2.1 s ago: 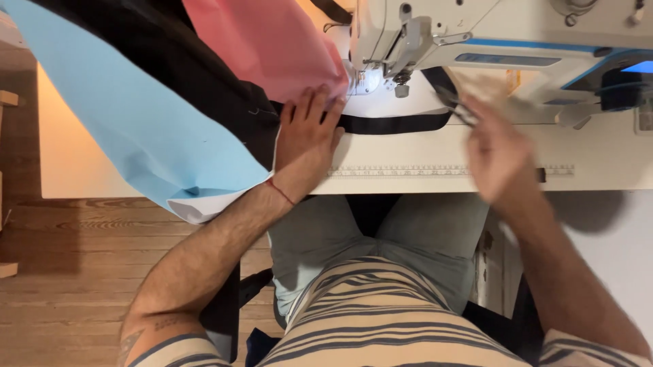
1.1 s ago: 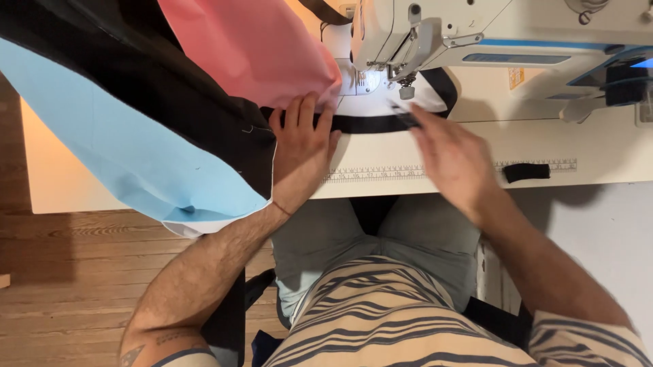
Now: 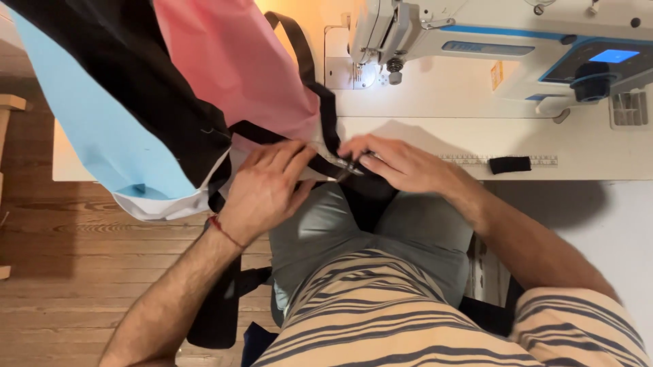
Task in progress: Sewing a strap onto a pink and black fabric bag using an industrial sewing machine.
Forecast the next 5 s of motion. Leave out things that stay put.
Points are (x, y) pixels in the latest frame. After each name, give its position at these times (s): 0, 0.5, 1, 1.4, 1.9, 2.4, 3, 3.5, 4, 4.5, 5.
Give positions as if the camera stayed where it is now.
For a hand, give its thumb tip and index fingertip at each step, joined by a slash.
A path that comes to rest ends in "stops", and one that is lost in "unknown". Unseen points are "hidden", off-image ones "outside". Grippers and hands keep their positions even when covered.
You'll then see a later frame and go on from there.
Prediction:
pink, black and blue fabric bag with black straps: (184, 94) (233, 70) (314, 74) (333, 40) (324, 97) (320, 96) (333, 132) (341, 166) (358, 180) (364, 212) (370, 211)
black-handled thread snips: (352, 165) (481, 120) (509, 74) (539, 25) (477, 209) (385, 161) (482, 276) (514, 264) (553, 295) (541, 301) (573, 319)
left hand: (311, 184)/(311, 151) (272, 184)/(287, 156) (210, 120)/(175, 96) outside outside outside outside (339, 40)/(349, 31) (344, 3)/outside (408, 74)/(394, 74) (356, 71)/(331, 74)
right hand: (362, 157)/(357, 154) (457, 129)/(470, 124) (414, 83)/(437, 54) (487, 36)/(482, 18) (434, 209)/(462, 212) (368, 154)/(392, 164) (437, 220)/(434, 242) (475, 223)/(486, 262) (516, 246)/(508, 279) (509, 255)/(505, 292) (537, 273)/(527, 303)

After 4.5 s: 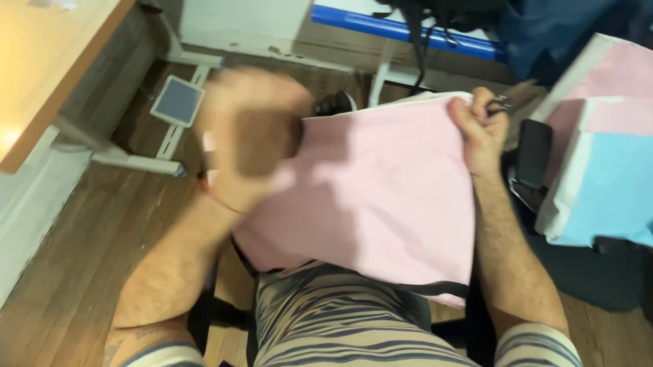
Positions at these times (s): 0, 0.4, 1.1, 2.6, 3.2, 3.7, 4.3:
pink, black and blue fabric bag with black straps: (362, 194) (367, 190) (349, 146) (328, 168) (323, 190) (327, 180) (310, 154)
black-handled thread snips: (500, 105) (523, 90) (474, 117) (436, 190) (424, 55) hidden hidden
left hand: (280, 103)/(272, 113) (252, 141)/(238, 160) unknown
right hand: (456, 107)/(480, 125) (478, 93)/(495, 113) (444, 109)/(459, 118) (405, 209)/(429, 212) (427, 63)/(423, 79) (372, 2)/outside (328, 78)/(321, 72)

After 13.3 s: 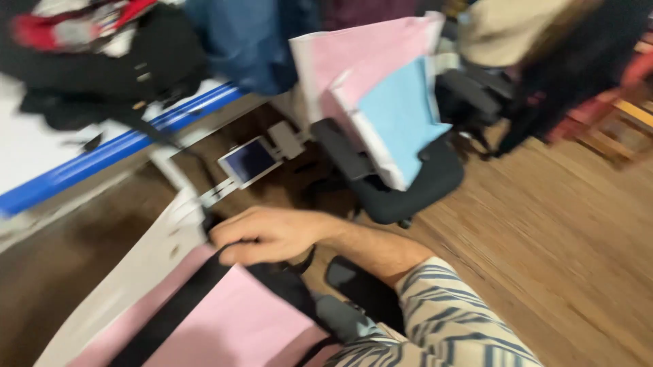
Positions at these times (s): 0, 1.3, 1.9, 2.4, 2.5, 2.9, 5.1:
pink, black and blue fabric bag with black straps: (189, 311) (196, 361) (191, 358) outside (193, 365) (200, 363) outside
right hand: (229, 261)/(236, 253) (235, 237)/(232, 229) (242, 228)/(233, 220) (231, 266)/(216, 243) (226, 265)/(208, 244) (241, 255)/(233, 237) (171, 297)/(216, 311)

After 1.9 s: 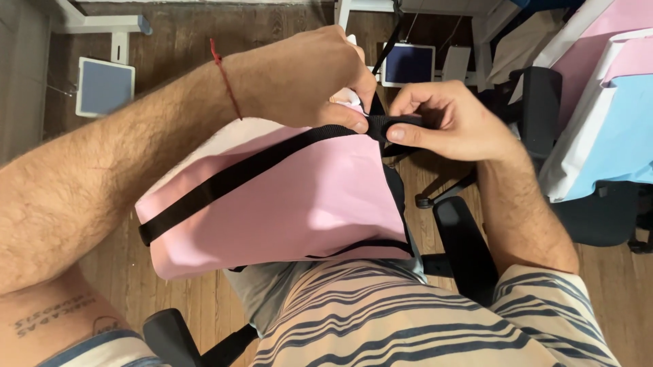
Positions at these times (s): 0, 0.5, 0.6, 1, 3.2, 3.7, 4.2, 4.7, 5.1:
pink, black and blue fabric bag with black straps: (281, 196) (285, 204) (287, 202) (293, 205) (183, 155) (185, 192) (205, 194) (219, 189) (227, 187)
left hand: (359, 133)/(362, 113) (366, 139)/(361, 124) (370, 138)/(363, 119) (372, 140)/(363, 124) outside (77, 283)/(93, 284) (125, 284)/(90, 286) (130, 275)/(140, 272) (144, 278)/(152, 284)
right hand: (394, 132)/(392, 119) (370, 155)/(378, 125) (368, 151)/(372, 120) (383, 153)/(393, 132) (285, 137)/(300, 178) (307, 178)/(312, 193) (333, 178)/(324, 181) (348, 179)/(339, 184) (358, 172)/(347, 178)

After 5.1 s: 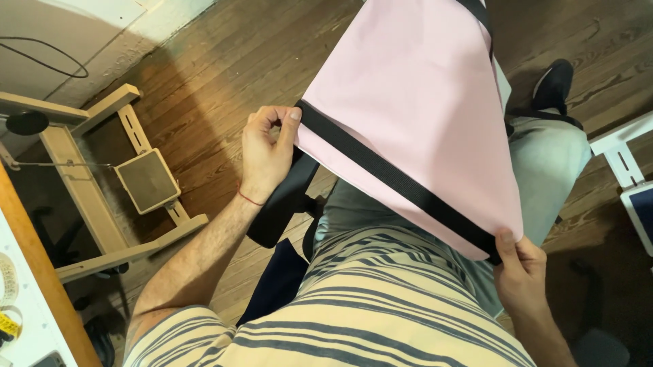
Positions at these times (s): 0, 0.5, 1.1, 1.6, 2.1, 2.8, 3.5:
pink, black and blue fabric bag with black straps: (413, 122) (425, 111) (443, 122) (443, 135) (413, 111) (388, 92) (378, 87)
left hand: (298, 112)/(294, 120) (329, 85)/(326, 90) (396, 97)/(388, 77) (382, 76)/(381, 66) unknown
right hand: (503, 234)/(484, 224) (528, 171)/(554, 166) (409, 96)/(420, 76) (410, 83)/(421, 63) (410, 73)/(427, 73) (396, 211)/(395, 210) (383, 223)/(379, 223)

